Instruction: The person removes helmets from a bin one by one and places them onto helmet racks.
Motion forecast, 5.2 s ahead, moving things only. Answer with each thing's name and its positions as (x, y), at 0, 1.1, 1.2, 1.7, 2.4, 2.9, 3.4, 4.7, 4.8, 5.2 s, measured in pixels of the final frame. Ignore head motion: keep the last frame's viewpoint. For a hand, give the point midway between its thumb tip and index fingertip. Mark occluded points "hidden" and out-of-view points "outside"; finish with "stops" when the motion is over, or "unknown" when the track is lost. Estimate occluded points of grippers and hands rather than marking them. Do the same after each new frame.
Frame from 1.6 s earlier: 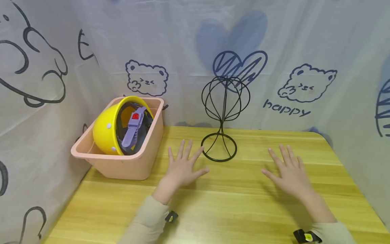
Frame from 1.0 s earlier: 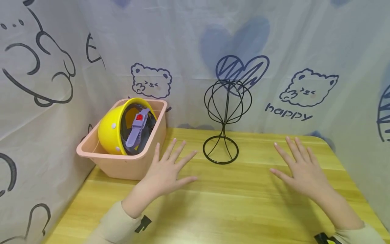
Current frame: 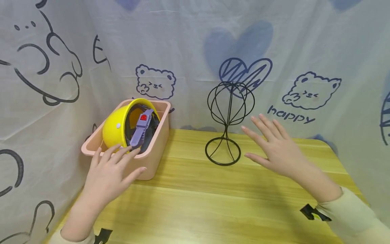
yellow hard hat: (130, 127) (130, 127) (130, 127) (130, 127) (130, 127) (126, 129) (127, 128) (131, 120) (132, 119) (130, 117)
left hand: (143, 157) (129, 153) stops
right hand: (241, 140) (185, 134) (180, 134) (163, 124) (142, 121) (136, 124) (137, 125) (149, 124) stops

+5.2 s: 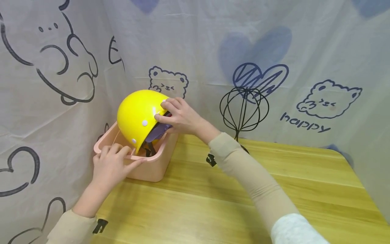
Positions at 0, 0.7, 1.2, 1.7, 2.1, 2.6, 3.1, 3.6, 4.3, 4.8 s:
yellow hard hat: (143, 119) (148, 111) (153, 104) (156, 99) (161, 93) (169, 85) (177, 80) (193, 77) (219, 78) (233, 80)
right hand: (160, 126) (163, 120) (167, 114) (172, 109) (178, 103) (184, 96) (193, 90) (206, 89) (232, 91) (246, 93)

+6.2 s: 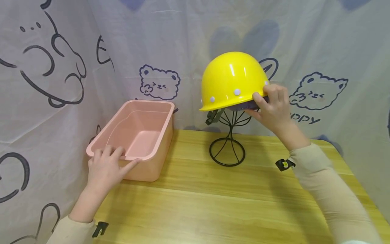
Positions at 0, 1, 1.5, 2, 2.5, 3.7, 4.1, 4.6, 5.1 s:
yellow hard hat: (234, 83) (235, 91) (235, 93) (237, 94) (237, 95) stops
right hand: (245, 103) (244, 115) (243, 119) (245, 129) (247, 132) (245, 135) (248, 136) (245, 135) (234, 135)

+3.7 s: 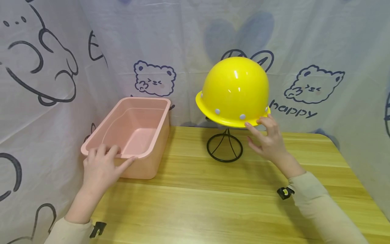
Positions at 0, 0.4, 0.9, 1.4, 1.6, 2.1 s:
right hand: (243, 131) (245, 131) (242, 130) (231, 131) (231, 132) (234, 131)

